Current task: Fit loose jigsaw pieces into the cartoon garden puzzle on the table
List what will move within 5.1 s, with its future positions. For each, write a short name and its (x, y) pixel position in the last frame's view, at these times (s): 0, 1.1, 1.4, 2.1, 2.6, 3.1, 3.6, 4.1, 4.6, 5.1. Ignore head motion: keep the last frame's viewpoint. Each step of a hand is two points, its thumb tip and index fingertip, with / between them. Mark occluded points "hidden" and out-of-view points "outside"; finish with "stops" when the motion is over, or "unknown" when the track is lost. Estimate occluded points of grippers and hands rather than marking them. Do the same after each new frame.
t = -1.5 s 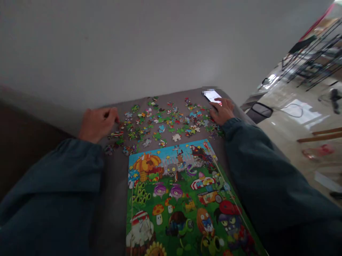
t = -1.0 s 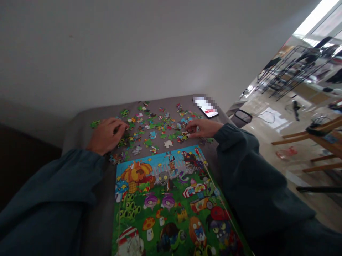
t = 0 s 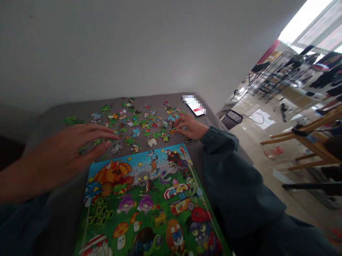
orange and green jigsaw piece: (173, 132) (157, 202) (155, 194) (134, 206) (132, 195) (134, 180) (133, 169) (137, 163) (139, 166) (141, 170)
green jigsaw piece: hidden hidden hidden hidden hidden (128, 144) (130, 143) (143, 164) (145, 165) (144, 169)
left hand: (108, 146)/(114, 139) (143, 202)/(149, 186) (155, 205)/(159, 185) (133, 203)/(135, 208) (132, 192)/(130, 198) (133, 177)/(137, 175) (131, 169)/(136, 165) (138, 167)/(136, 160) (141, 165)/(139, 159) (141, 169)/(141, 164)
right hand: (175, 132)/(175, 134) (162, 198)/(161, 199) (160, 194)/(157, 192) (152, 187)/(149, 188) (156, 207)/(147, 204) (147, 144)/(143, 140) (133, 142)/(130, 139) (146, 164)/(141, 159) (145, 173)/(145, 163) (142, 184)/(146, 170)

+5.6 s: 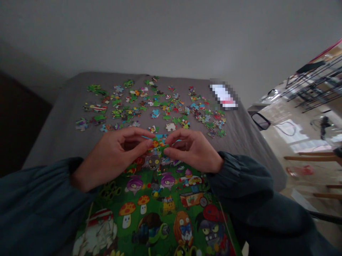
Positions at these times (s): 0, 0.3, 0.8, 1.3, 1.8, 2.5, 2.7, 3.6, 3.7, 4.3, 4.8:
orange and green jigsaw piece: (156, 144) (156, 149) (155, 153) (160, 158) (162, 163) (163, 168) (165, 169) (162, 148) (163, 149) (162, 158) hidden
green jigsaw piece: (163, 147) (165, 146) (165, 144) (162, 148) (162, 152) (163, 151) (161, 156) (156, 140) (156, 138) (149, 137) (164, 152)
left hand: (157, 144)/(154, 142) (158, 147)/(157, 147) (159, 145)/(162, 148) (165, 165)/(165, 143) (163, 165)/(167, 141) (166, 173)/(170, 146) (166, 173)/(172, 148) (163, 143)/(153, 162) (161, 141)/(148, 163) (151, 139)/(148, 134) (165, 154)/(165, 154)
right hand: (161, 158)/(165, 146) (165, 146)/(159, 141) (162, 151)/(159, 139) (161, 152)/(159, 143) (161, 150)/(154, 146) (163, 151)/(150, 147) (160, 158)/(152, 135) (160, 158)/(156, 131) (160, 159)/(157, 126) (164, 155)/(154, 148) (166, 156)/(159, 150)

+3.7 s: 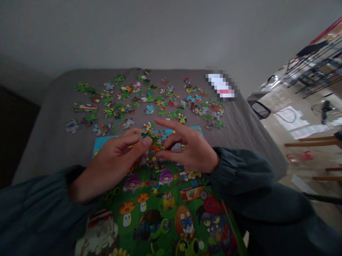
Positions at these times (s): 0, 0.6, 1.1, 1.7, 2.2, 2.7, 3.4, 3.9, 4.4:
orange and green jigsaw piece: (159, 146) (158, 155) hidden hidden hidden (211, 225) (199, 242) (199, 243) (204, 235)
green jigsaw piece: (149, 136) (142, 135) (159, 148) (160, 150) (189, 237) (187, 218) (191, 230) hidden hidden
left hand: (155, 138)/(144, 162) (145, 137)/(141, 131) (160, 152)/(161, 151) (159, 151)/(157, 148) (189, 237)/(190, 241) (186, 230)/(197, 214) (189, 238)/(193, 232) unknown
right hand: (156, 156)/(151, 123) (160, 152)/(150, 146) (162, 153)/(155, 148) (176, 155)/(163, 143) outside/(193, 231) (214, 238)/(207, 224) (193, 254)/(189, 227) outside/(197, 232) (207, 252)/(203, 222)

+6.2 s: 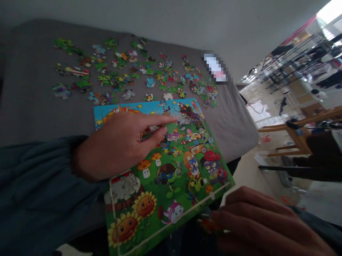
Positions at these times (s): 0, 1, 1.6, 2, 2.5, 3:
orange and green jigsaw piece: (210, 225) (156, 156) (143, 166) (143, 167) (170, 103) (174, 119)
green jigsaw piece: (170, 127) (149, 100) (153, 103) (153, 104) (159, 103) (165, 118)
left hand: (166, 128)/(177, 123) (145, 101)/(154, 96) (147, 103)/(158, 98) (149, 105)/(159, 99) (157, 106)/(161, 102) (164, 120)/(166, 109)
right hand: (220, 238)/(205, 221) (159, 161)/(156, 153) (145, 175)/(147, 162) (145, 175)/(147, 163) (170, 116)/(163, 92) (172, 126)/(162, 117)

